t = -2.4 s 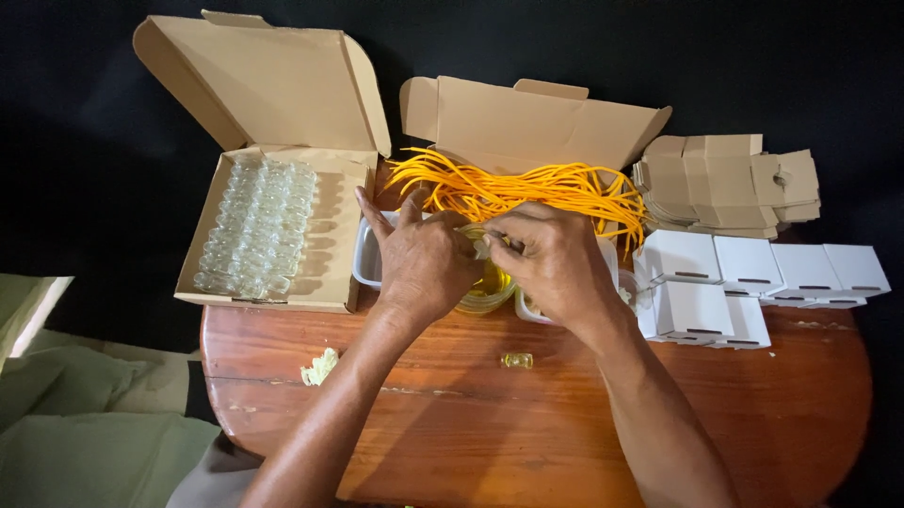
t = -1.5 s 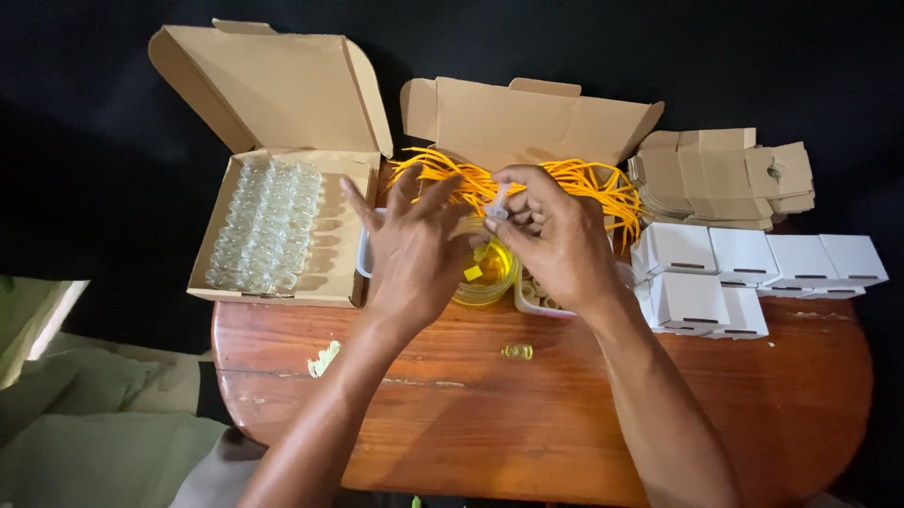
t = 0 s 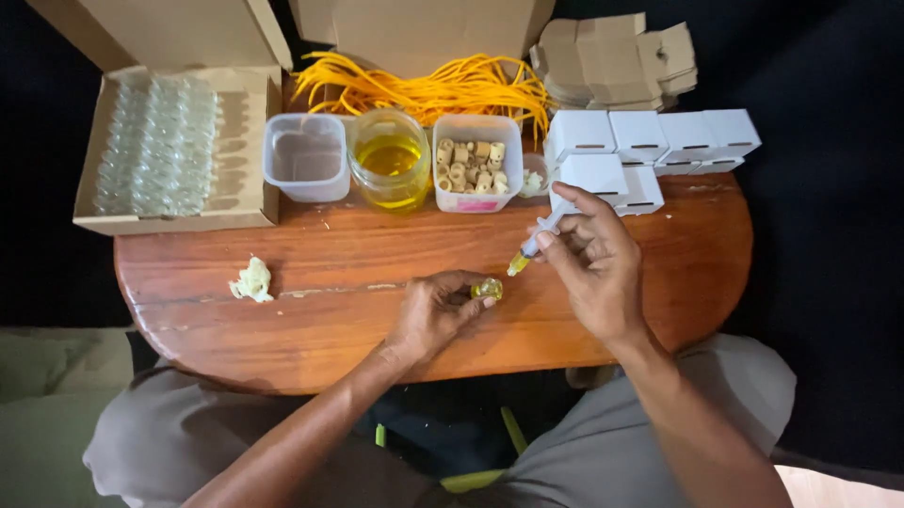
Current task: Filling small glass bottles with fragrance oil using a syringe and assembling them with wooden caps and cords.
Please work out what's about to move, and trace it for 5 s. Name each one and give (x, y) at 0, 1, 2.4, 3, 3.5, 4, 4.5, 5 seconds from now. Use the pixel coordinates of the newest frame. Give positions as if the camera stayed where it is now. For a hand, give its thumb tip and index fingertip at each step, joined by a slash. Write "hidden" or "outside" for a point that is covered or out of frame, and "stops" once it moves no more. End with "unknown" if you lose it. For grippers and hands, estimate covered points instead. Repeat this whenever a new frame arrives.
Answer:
plastic syringe: (542, 234) (517, 254) (514, 257) (513, 259) (511, 261) (510, 262) (509, 261) (462, 193)
small glass bottle: (487, 291) (487, 298) (486, 297) (486, 296) (486, 295) (487, 295) (484, 290) (464, 265)
left hand: (494, 295)/(490, 279) (493, 303)/(491, 289) (494, 302)/(489, 293) (495, 303)/(489, 295) (497, 299)/(483, 302) (491, 302)/(490, 284) (489, 296)/(489, 275) (465, 278)/(465, 255)
right hand: (544, 236)/(559, 184) (522, 251)/(533, 204) (520, 253)/(526, 208) (519, 255)/(525, 213) (515, 255)/(519, 216) (513, 259)/(514, 227) (514, 261)/(520, 233) (461, 193)/(463, 158)

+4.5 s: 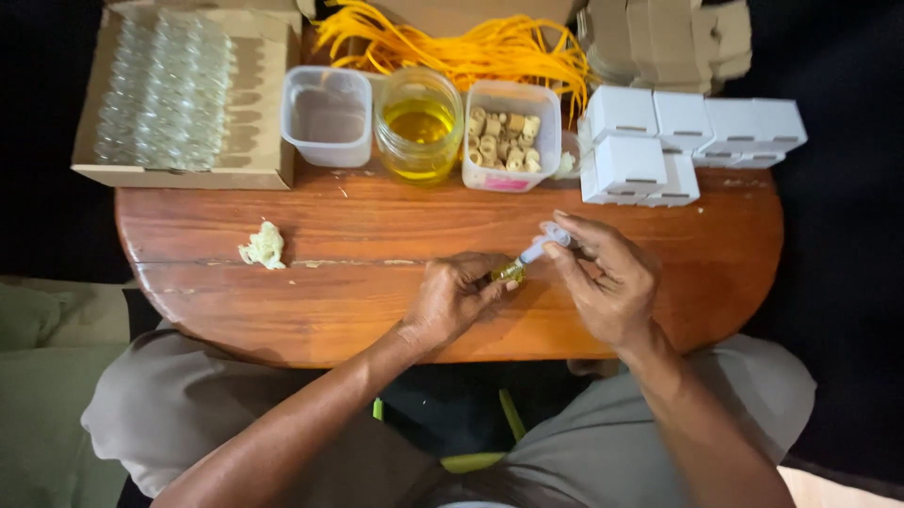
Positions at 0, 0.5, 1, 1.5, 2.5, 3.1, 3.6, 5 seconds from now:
plastic syringe: (541, 246) (506, 168) (405, 141) (331, 121) stops
small glass bottle: (507, 274) (485, 246) (468, 229) (453, 213) (473, 229) (476, 234) (494, 260) (489, 262)
small white plastic stopper: hidden hidden hidden hidden hidden (569, 160) (497, 248) hidden
left hand: (513, 280)/(514, 259) (488, 259)/(489, 236) (468, 248)/(463, 230) (452, 226)/(453, 203) (477, 241)/(478, 219) (476, 246)/(481, 227) (490, 269)/(498, 249) (493, 268)/(494, 249)
right hand: (549, 246)/(560, 217) (507, 168)/(516, 129) (304, 95)/(303, 108) (592, 98)/(585, 111) (578, 150)/(571, 145) (571, 151)/(564, 141) (497, 243)/(495, 233) (493, 251)/(479, 240)

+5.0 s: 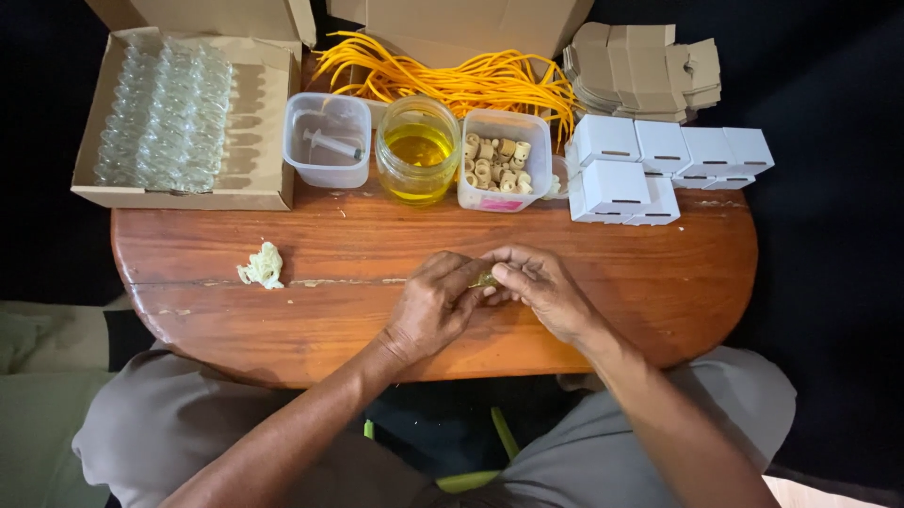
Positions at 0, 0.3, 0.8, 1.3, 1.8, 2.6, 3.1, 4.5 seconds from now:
small glass bottle: (486, 279) (485, 282) (481, 278) (457, 249) (450, 241) stops
left hand: (491, 285)/(491, 267) (488, 286)/(490, 268) (482, 286)/(486, 265) (462, 259)/(460, 240) (453, 258)/(456, 220) (463, 255)/(456, 229) (465, 253)/(458, 225) (452, 248)/(455, 229)
right hand: (489, 269)/(476, 258) (489, 270)/(480, 262) (486, 265)/(479, 268) (489, 284)/(488, 236) (492, 340)/(492, 273) (486, 365)/(496, 368) (565, 230)/(542, 221) (489, 215)/(473, 215)

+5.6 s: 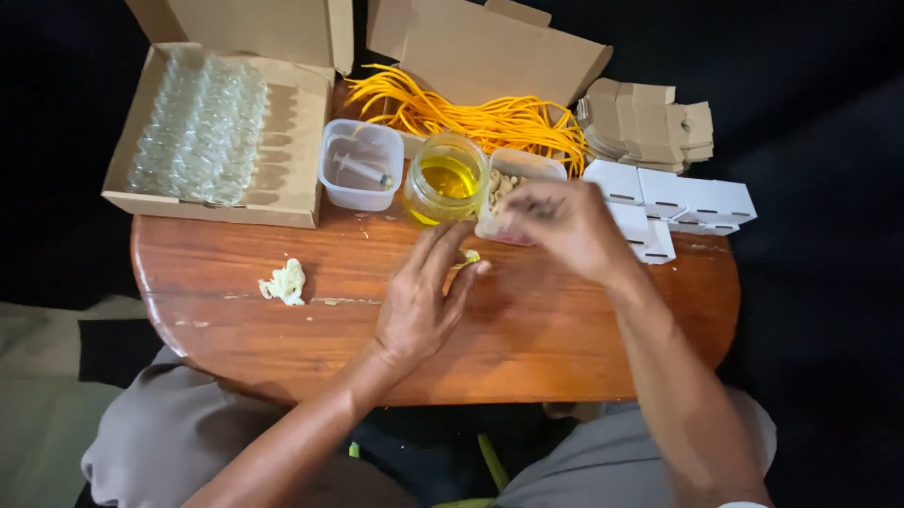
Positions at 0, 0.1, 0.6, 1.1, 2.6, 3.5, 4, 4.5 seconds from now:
wooden cap: hidden (481, 235) (474, 260) (504, 301) (495, 312) (492, 322) (498, 330) (497, 329)
left hand: (483, 261)/(478, 224) (488, 271)/(484, 232) (484, 267)/(487, 238) (513, 310)/(513, 300) (495, 312)/(506, 301) (496, 327)/(499, 313) (507, 341)/(502, 321) (512, 344)/(501, 322)
right hand: (506, 218)/(498, 201) (479, 250)/(477, 243) (541, 143)/(532, 137) (421, 119)/(417, 96) (602, 323)/(592, 316) (552, 325)/(539, 320) (540, 336)/(532, 331) (531, 338)/(528, 334)

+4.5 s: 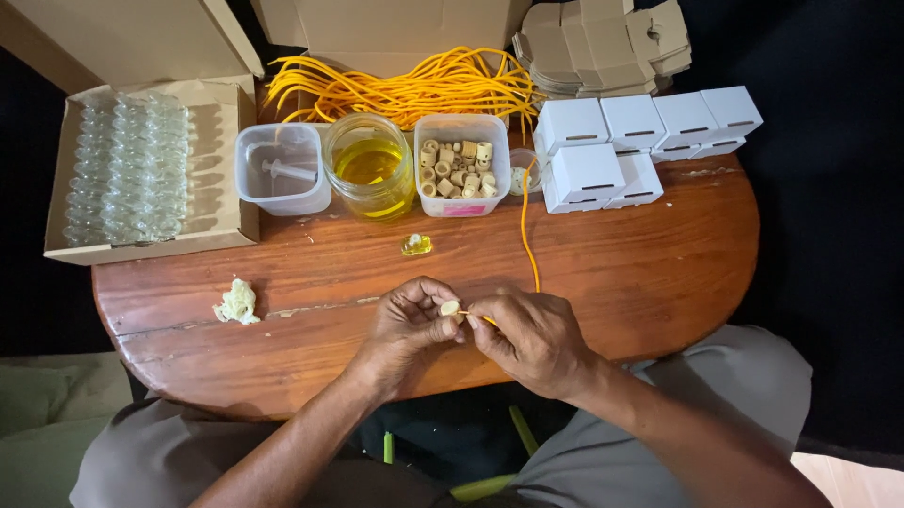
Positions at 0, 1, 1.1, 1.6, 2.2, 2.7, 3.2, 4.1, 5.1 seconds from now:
left hand: (465, 324)/(457, 301) (468, 326)/(458, 293) (469, 327)/(461, 294) (471, 329)/(464, 295) (457, 307)/(468, 294) (456, 307)/(468, 303) (456, 310)/(471, 306) (469, 322)/(455, 303) (463, 316)/(463, 296)
right hand: (471, 318)/(470, 314) (476, 301)/(467, 300) (473, 301)/(463, 303) (472, 308)/(464, 309) (483, 297)/(468, 294) (480, 300)/(470, 295) (482, 316)/(475, 306) (480, 302)/(476, 307) (475, 310)/(471, 302)

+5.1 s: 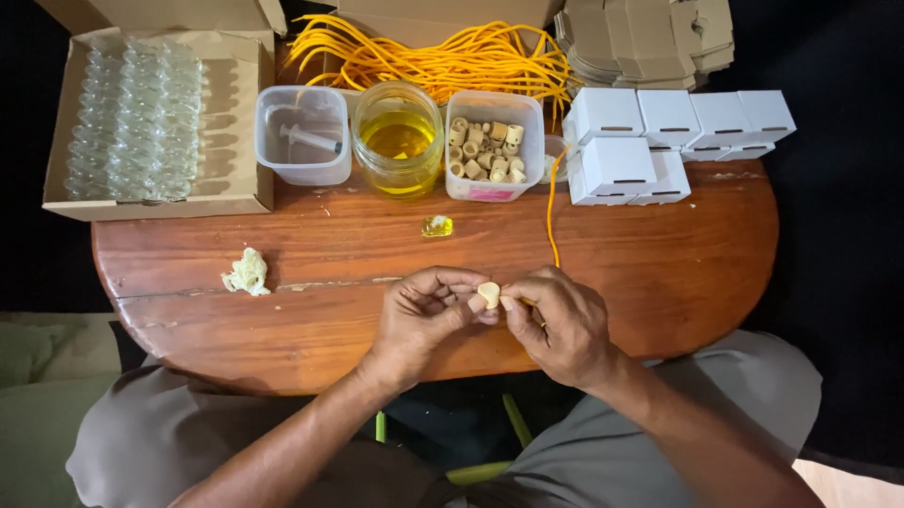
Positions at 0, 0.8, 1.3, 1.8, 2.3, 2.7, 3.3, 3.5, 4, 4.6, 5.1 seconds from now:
wooden cap: (489, 295) (486, 290) (488, 292) (490, 294) (488, 289) (488, 287) (491, 287) (488, 286) (492, 288) (507, 284) (464, 298)
orange cord: (552, 241) (556, 239) (553, 241) (553, 242) (554, 250) (552, 251) (555, 250) (557, 250) (562, 253) (460, 282) (437, 307)
left hand: (488, 304)/(488, 283) (481, 292)/(489, 279) (482, 295)/(487, 283) (484, 297)/(490, 285) (483, 294)/(485, 282) (493, 304)/(485, 277) (480, 289)/(479, 293) (477, 288)/(477, 286) (471, 288)/(476, 292) (323, 275)/(334, 270) (284, 273)/(284, 283)
right hand: (505, 298)/(501, 290) (507, 283)/(502, 285) (509, 291)/(506, 294) (511, 292)/(513, 297) (499, 292)/(497, 277) (493, 290)/(487, 274) (495, 292)/(488, 274) (491, 295)/(490, 271) (494, 296)/(484, 276) (503, 299)/(510, 290) (466, 310)/(467, 288)

